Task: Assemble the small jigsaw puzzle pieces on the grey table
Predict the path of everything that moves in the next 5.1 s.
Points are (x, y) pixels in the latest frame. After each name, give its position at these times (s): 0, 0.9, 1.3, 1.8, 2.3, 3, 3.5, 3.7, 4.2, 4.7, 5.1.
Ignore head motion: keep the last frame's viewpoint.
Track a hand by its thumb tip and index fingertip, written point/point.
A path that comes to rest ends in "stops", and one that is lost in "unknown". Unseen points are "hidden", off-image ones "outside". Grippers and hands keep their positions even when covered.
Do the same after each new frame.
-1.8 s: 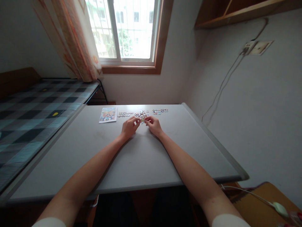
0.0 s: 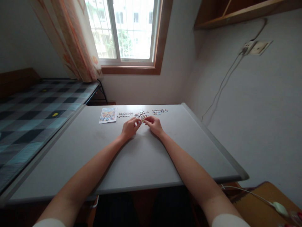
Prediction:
yellowish jigsaw piece: (143, 120) hidden hidden hidden hidden (163, 114) stops
right hand: (144, 120)/(145, 120) (159, 121)/(162, 120) (159, 118)/(162, 116) (158, 118)/(162, 114) (158, 118)/(162, 115) (145, 126)/(144, 121) (143, 128)/(141, 123) (143, 127)/(142, 125) (145, 125)/(144, 123) (145, 126)/(145, 125) (144, 123)/(146, 124)

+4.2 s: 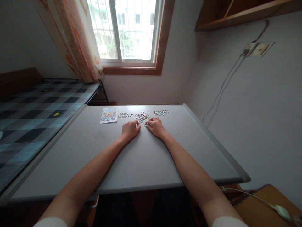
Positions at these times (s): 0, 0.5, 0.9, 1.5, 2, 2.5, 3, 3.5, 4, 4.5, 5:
left hand: (140, 125)/(138, 126) (140, 125)/(138, 126) (141, 125)/(142, 121) (143, 126)/(144, 124) (143, 125)/(142, 123) (142, 125)/(142, 123) (143, 125)/(141, 125) stops

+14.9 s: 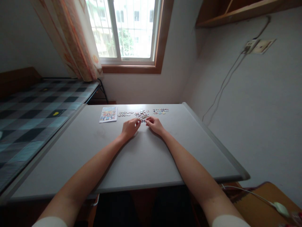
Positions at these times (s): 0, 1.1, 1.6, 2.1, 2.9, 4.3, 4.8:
dark bluish jigsaw piece: (145, 120) (144, 121) (145, 119) (162, 115) hidden hidden (168, 113)
right hand: (145, 121)/(146, 122) (146, 120)/(147, 125) (145, 120)/(146, 122) (161, 115)/(161, 116) (161, 123)/(166, 121) (161, 117)/(166, 111) (148, 124)/(147, 121)

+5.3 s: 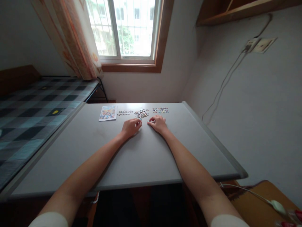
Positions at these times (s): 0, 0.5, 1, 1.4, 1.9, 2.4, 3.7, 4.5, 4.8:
teal jigsaw piece: (149, 121) (148, 120) (143, 119) stops
left hand: (141, 123)/(140, 125) (141, 122)/(142, 119) (142, 124)/(142, 120) (143, 123)/(142, 121) (143, 124)/(142, 120) (141, 121)/(138, 118) (142, 121)/(139, 118) (142, 122)/(141, 118) (142, 122)/(139, 121)
right hand: (148, 122)/(150, 122) (147, 119)/(148, 120) (143, 119)/(144, 119) (144, 119)/(142, 119) (144, 120)/(142, 118) (144, 119)/(143, 119) (144, 120)/(142, 119) (143, 120)/(144, 120) (143, 120)/(145, 120)

